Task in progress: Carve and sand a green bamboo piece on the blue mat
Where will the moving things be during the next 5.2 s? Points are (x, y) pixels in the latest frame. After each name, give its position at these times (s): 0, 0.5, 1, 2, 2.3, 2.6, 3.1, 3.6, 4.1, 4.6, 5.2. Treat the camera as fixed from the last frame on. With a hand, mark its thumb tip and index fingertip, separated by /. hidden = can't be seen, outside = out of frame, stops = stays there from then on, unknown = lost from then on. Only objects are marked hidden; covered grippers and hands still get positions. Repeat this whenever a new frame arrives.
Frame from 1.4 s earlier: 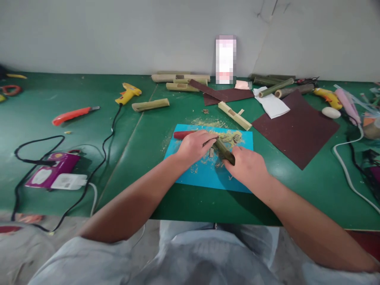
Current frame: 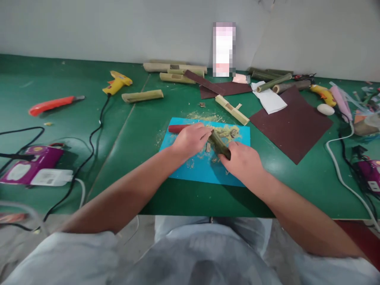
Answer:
small folded piece of brown sandpaper: (208, 133) hidden hidden (206, 134) (206, 135) (206, 137) (205, 140) (193, 131) (197, 139) (200, 141) (200, 140)
left hand: (216, 142)/(218, 141) (216, 143)/(219, 141) (215, 144)/(218, 142) (213, 141)/(216, 139) (214, 141)/(217, 139) (213, 140)/(216, 139) (210, 137)/(213, 136) (202, 133)/(204, 131) (204, 139)/(206, 137) (206, 138)/(208, 137) (205, 138)/(209, 137)

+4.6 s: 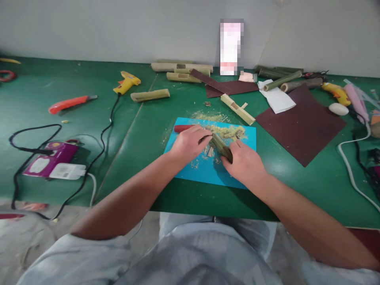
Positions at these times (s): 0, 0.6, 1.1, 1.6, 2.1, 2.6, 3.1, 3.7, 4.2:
left hand: (210, 136)/(213, 136) (210, 136)/(214, 135) (210, 137)/(213, 135) (212, 137)/(213, 138) (218, 145)/(217, 149) (217, 144)/(214, 148) (218, 145)/(216, 149) (217, 141)/(215, 145) (216, 139)/(216, 142)

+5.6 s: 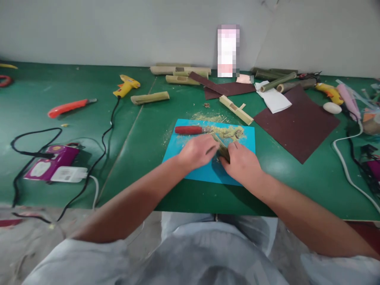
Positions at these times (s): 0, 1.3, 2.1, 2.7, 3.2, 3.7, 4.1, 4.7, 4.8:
small folded piece of brown sandpaper: (211, 149) (200, 132) (200, 140) (203, 134) (204, 135) (206, 137) (209, 138) hidden hidden
left hand: (219, 146)/(216, 151) (206, 131)/(209, 128) (208, 140)/(209, 142) (209, 135)/(210, 132) (212, 136)/(213, 135) (213, 136)/(215, 134) (215, 136)/(218, 134) (222, 146)/(223, 145) (222, 146)/(224, 145)
right hand: (223, 156)/(228, 153) (224, 156)/(229, 153) (234, 151)/(234, 147) (226, 154)/(231, 150) stops

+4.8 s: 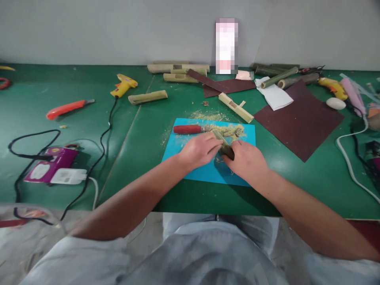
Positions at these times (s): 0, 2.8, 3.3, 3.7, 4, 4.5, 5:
left hand: (221, 145)/(224, 144) (220, 139)/(220, 139) (219, 139)/(220, 139) (218, 139)/(220, 141) (216, 138)/(219, 140) (218, 141)/(218, 144) (220, 145)/(218, 149)

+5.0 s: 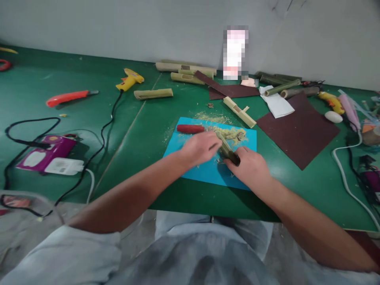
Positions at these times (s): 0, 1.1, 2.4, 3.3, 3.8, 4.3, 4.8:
left hand: (223, 147)/(220, 151) (224, 149)/(220, 153) (220, 137)/(223, 134) (223, 146)/(226, 143) (223, 142)/(225, 141) unknown

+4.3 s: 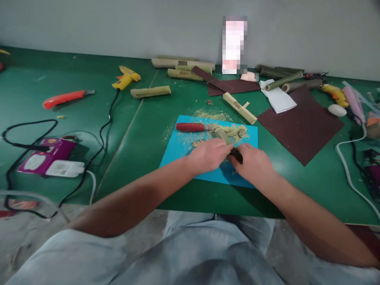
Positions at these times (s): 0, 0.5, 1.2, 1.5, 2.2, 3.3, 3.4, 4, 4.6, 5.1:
small folded piece of brown sandpaper: hidden hidden hidden hidden hidden (216, 141) (216, 142) (218, 143) (210, 137) (211, 134)

